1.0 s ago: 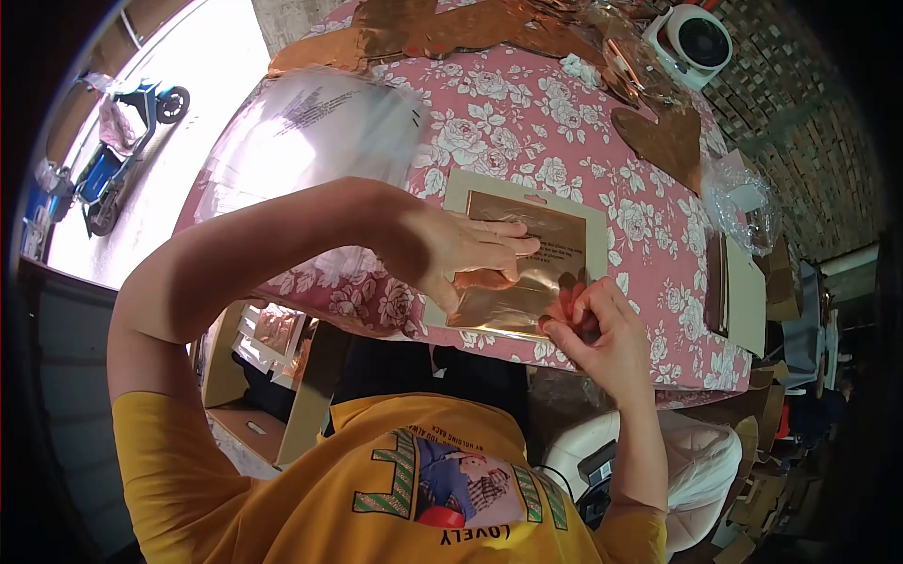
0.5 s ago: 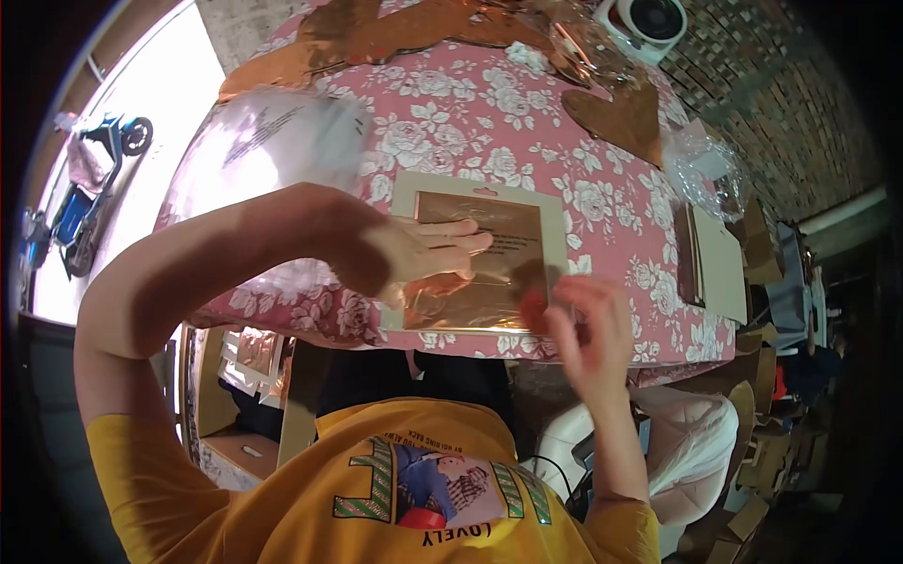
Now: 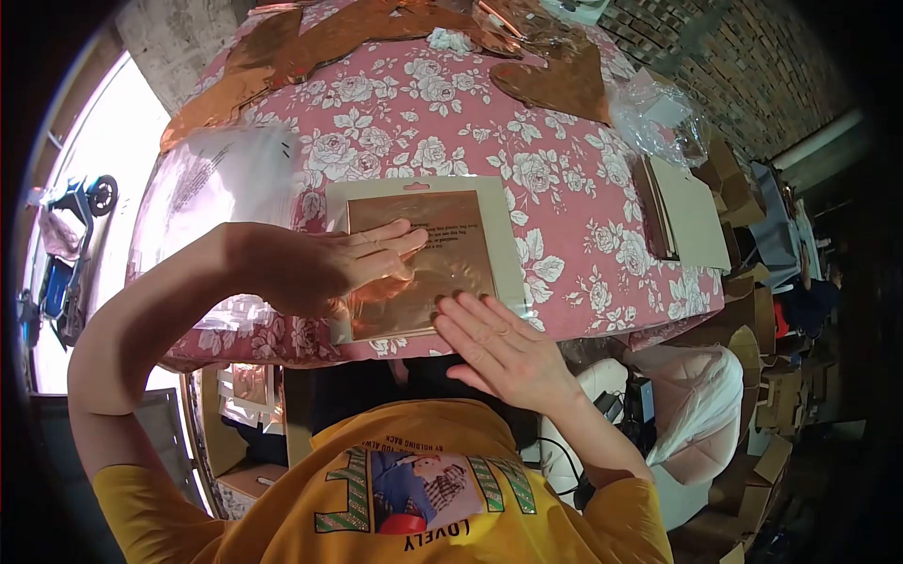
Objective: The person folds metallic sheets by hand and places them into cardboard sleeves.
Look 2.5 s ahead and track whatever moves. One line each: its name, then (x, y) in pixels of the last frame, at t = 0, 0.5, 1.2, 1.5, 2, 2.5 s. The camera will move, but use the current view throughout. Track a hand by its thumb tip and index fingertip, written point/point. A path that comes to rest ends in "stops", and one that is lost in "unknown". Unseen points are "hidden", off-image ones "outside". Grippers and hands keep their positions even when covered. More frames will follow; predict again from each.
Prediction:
bagged copper foil sheet with cardboard backing: (420, 262) (420, 262) (406, 267) (411, 302) (273, 521) (222, 397)
thin clear adhesive liner strip: hidden hidden hidden hidden (441, 482) (411, 405)
left hand: (341, 321)/(403, 266) (354, 338)/(396, 269) (363, 373)/(359, 338) (361, 394)/(363, 368) outside (212, 438)/(206, 422)
right hand: (455, 370)/(442, 317) (502, 350)/(503, 307) (485, 357)/(495, 315) (509, 366)/(495, 351) (450, 488)/(442, 446) (429, 397)/(411, 383)

